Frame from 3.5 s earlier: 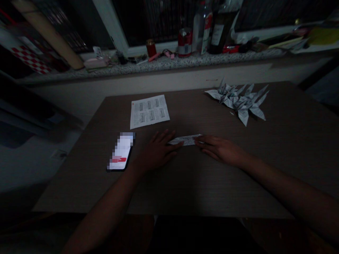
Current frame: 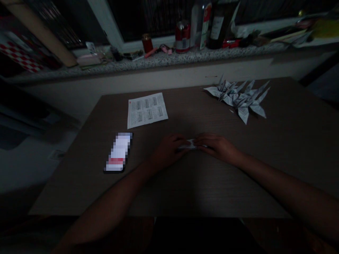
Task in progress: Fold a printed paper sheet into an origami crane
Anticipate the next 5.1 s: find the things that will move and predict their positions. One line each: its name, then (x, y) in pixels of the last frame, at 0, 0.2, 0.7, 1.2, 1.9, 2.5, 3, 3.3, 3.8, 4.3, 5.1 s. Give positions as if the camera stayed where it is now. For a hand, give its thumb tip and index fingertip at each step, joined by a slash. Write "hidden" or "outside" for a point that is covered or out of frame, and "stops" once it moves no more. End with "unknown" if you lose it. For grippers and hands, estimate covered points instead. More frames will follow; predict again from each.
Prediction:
folded printed paper: (191, 144) (192, 144) (192, 146) (192, 148) (193, 149) (194, 147) (195, 147) (195, 149) (195, 153) (195, 155) (193, 152)
left hand: (187, 150)/(191, 144) (187, 149)/(191, 145) (188, 148)/(191, 146) (190, 150)/(192, 149) (189, 148)/(190, 146) (186, 146)/(187, 145) (191, 147)/(190, 149) (191, 149)/(190, 151) (195, 150)/(193, 152) (197, 151)/(194, 153) (192, 149)/(190, 151)
right hand: (199, 149)/(193, 147) (199, 147)/(193, 146) (198, 146)/(194, 147) (197, 149)/(194, 149) (196, 147)/(196, 146) (201, 144)/(200, 142) (201, 142)/(200, 137) (201, 141)/(201, 141) (199, 146)/(199, 146) (198, 148)/(200, 149) (201, 144)/(203, 145)

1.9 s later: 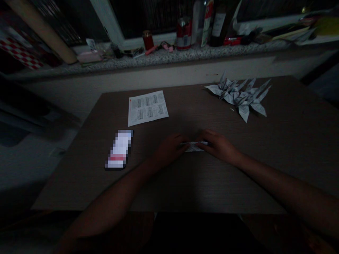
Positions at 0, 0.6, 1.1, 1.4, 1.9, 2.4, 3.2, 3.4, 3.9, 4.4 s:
folded printed paper: (193, 147) (194, 144) (195, 145) (195, 147) (195, 150) (195, 153) (193, 150) (192, 150) (187, 145) (186, 145)
left hand: (189, 146)/(190, 144) (186, 144)/(187, 143) (191, 145)/(190, 147) (191, 146)/(190, 149) (195, 147)/(193, 149) (197, 149)/(194, 151) (192, 146)/(190, 149) (192, 146)/(190, 149) (189, 141)/(185, 142) (186, 138)/(182, 139)
right hand: (196, 145)/(196, 144) (201, 141)/(200, 140) (201, 140)/(200, 135) (201, 139)/(201, 139) (199, 144)/(199, 144) (198, 146)/(200, 147) (201, 142)/(203, 143) (204, 137)/(204, 143) (208, 130)/(205, 132) (196, 146)/(197, 145)

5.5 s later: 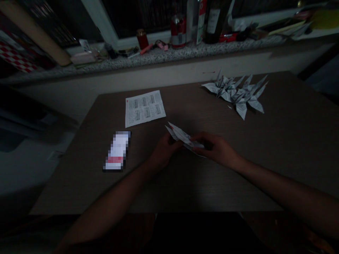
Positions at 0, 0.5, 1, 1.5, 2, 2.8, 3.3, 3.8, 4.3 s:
folded printed paper: (187, 141) (187, 142) (187, 142) (188, 142) (190, 144) (191, 144) (191, 143) (192, 146) (194, 151)
left hand: (186, 141)/(183, 135) (188, 144)/(185, 137) (189, 146)/(186, 138) (188, 143)/(180, 129) (182, 148)/(184, 144) (183, 143)/(180, 143) (180, 138)/(174, 138) (185, 144)/(185, 141) (188, 145)/(187, 145)
right hand: (192, 150)/(190, 141) (194, 147)/(189, 142) (195, 146)/(190, 144) (194, 147)/(193, 144) (199, 148)/(196, 146) (200, 144)/(198, 145) (199, 143)/(200, 138) (198, 145)/(196, 143) (194, 149)/(193, 150)

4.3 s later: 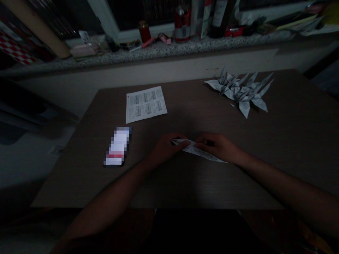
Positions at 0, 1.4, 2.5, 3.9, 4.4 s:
left hand: (189, 143)/(188, 143) (186, 136)/(187, 141) (190, 149)/(196, 144) (193, 153)/(194, 148) (191, 155)/(196, 146)
right hand: (195, 146)/(194, 147) (198, 141)/(197, 143) (197, 141)/(195, 139) (200, 142)/(195, 138) (200, 144)/(194, 141)

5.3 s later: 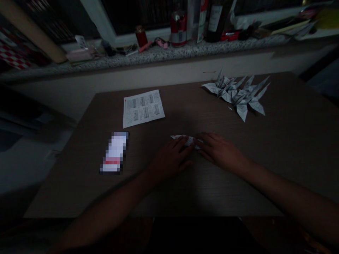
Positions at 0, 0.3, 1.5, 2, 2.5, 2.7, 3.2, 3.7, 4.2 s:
left hand: (192, 162)/(196, 144) (194, 164)/(195, 145) (192, 159)/(190, 143) (189, 153)/(192, 142) (189, 158)/(194, 144) stops
right hand: (199, 151)/(193, 142) (197, 155)/(191, 138) (210, 154)/(204, 135) (204, 162)/(194, 155) (194, 143)/(184, 131) (194, 144)/(185, 131) (190, 134)/(185, 122) (191, 142)/(181, 129) (189, 130)/(181, 118)

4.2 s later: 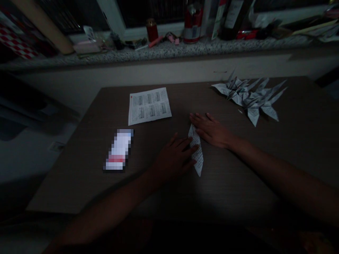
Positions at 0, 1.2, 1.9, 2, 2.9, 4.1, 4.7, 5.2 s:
left hand: (196, 162)/(200, 148) (197, 167)/(200, 145) (190, 158)/(195, 143) (188, 155)/(194, 143) (191, 150)/(193, 146) (192, 147)/(191, 145) (191, 142)/(190, 144) (190, 144)/(189, 144)
right hand: (197, 132)/(189, 118) (200, 152)/(193, 132) (203, 151)/(195, 148) (203, 151)/(195, 148) (202, 150)/(194, 146) (199, 146)/(195, 145) (197, 147)/(196, 145) (198, 144)/(196, 144)

